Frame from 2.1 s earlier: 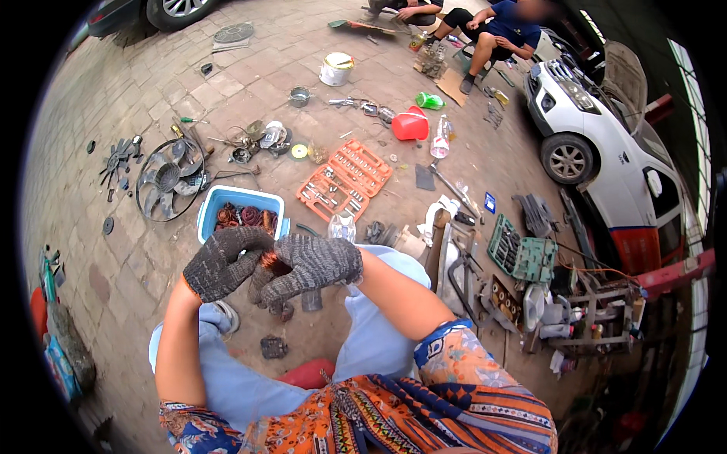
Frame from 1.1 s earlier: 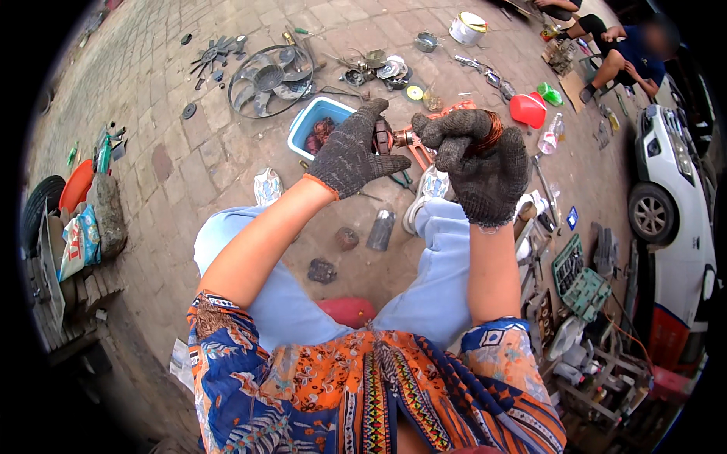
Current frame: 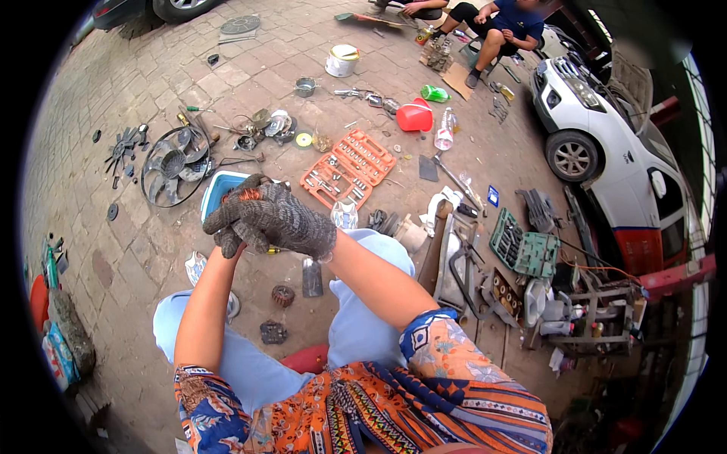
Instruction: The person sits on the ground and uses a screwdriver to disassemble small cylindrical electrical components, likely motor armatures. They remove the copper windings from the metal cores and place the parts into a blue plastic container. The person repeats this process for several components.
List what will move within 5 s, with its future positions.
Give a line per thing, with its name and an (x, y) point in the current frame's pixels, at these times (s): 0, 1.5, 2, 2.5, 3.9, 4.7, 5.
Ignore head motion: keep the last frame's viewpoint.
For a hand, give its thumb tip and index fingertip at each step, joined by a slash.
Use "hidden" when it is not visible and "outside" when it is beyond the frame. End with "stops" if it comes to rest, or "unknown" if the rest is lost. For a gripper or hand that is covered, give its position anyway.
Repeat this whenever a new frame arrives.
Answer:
copper-wound motor armature: hidden (224, 169) (233, 171) (244, 177) (229, 169) (231, 176) (231, 205)
coil of copper wire: (249, 195) (257, 280) (309, 181) (294, 174) (318, 141) (301, 156) (287, 152)
left hand: (262, 199)/(266, 184) (250, 186)/(228, 140) (250, 185)/(235, 147) (253, 187)/(242, 147) (252, 184)/(235, 145) (251, 196)/(237, 155) (245, 265)/(243, 250)
right hand: (235, 226)/(221, 223) (267, 311)/(254, 315) (290, 196)/(256, 207) (264, 177)/(262, 156) (283, 149)/(278, 138) (270, 171)/(267, 167) (271, 160)/(258, 161)

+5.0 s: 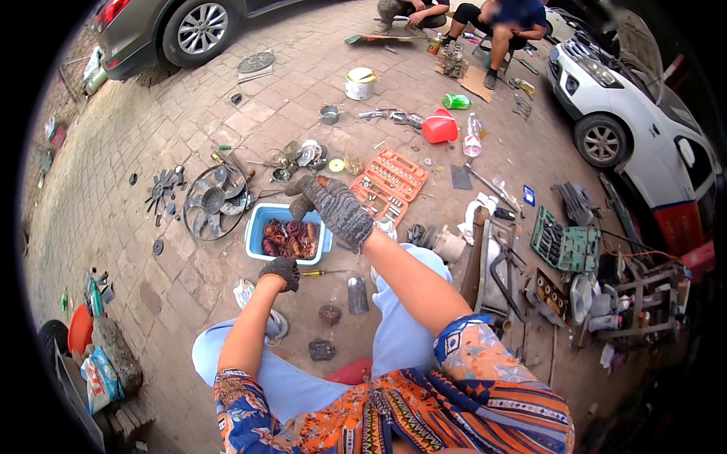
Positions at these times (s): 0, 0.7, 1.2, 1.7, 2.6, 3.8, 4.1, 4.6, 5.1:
copper-wound motor armature: (278, 247) (295, 291) (302, 308) stops
coil of copper wire: (321, 182) (341, 185) (336, 186) (331, 187) (316, 197) (320, 207) (321, 202) (321, 200) hidden
left hand: (295, 286)/(293, 272) (314, 265)/(307, 257) (299, 211)/(305, 197) (306, 230)/(307, 223) (301, 210)/(272, 181) (312, 240)/(309, 199) (311, 236)/(303, 194) (324, 215)/(316, 196) (334, 224)/(324, 197)
right hand: (308, 190)/(296, 192) (332, 163)/(305, 180) (320, 170)/(296, 193) (364, 147)/(306, 159) (350, 156)/(286, 171) (326, 168)/(285, 188) (335, 164)/(287, 188) (321, 175)/(297, 192) (321, 178)/(308, 190)

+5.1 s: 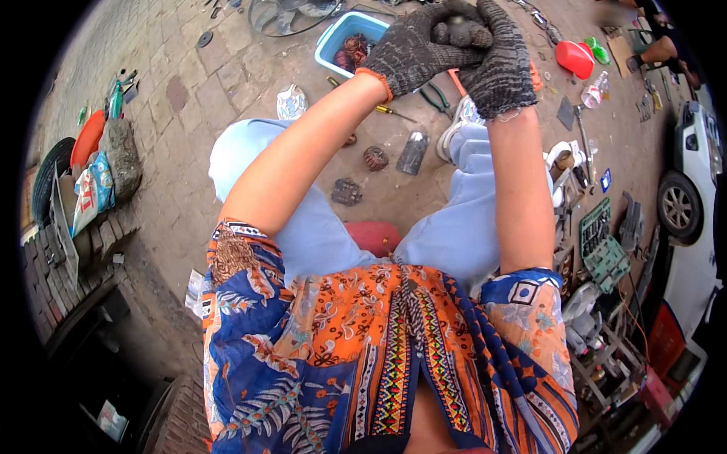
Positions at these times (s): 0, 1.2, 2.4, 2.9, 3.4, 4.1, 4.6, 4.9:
copper-wound motor armature: (350, 141) (367, 132) outside outside (445, 5) (445, 18) (455, 12) (466, 5)
coil of copper wire: hidden (529, 21) (498, 22) (496, 18) (496, 23) (490, 27) (499, 28) (510, 27)
left hand: (474, 61)/(471, 27) (370, 137)/(360, 137) (449, 43)/outside (442, 16)/outside outside (416, 18)/outside (425, 20)/outside outside
right hand: (484, 5)/(460, 6) (491, 35)/(477, 5) (450, 26)/(449, 6) (444, 23)/outside (447, 26)/(441, 10) (426, 54)/(448, 35) (424, 53)/(449, 24) (435, 51)/(461, 11)

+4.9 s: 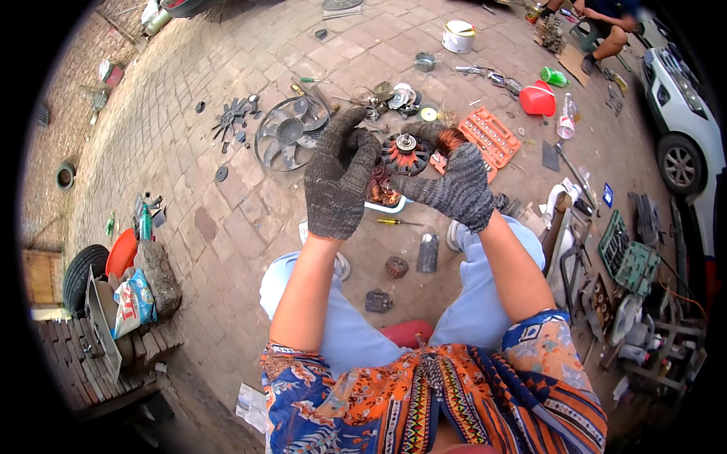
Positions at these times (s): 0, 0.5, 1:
copper-wound motor armature: (404, 153) (432, 144) (424, 151)
coil of copper wire: (450, 140) (481, 145) (474, 149)
left hand: (372, 143)/(364, 117) (348, 142)/(341, 114) (415, 173)/(398, 123)
right hand: (401, 187)/(411, 142) (417, 162)/(437, 117) (410, 171)/(428, 119)

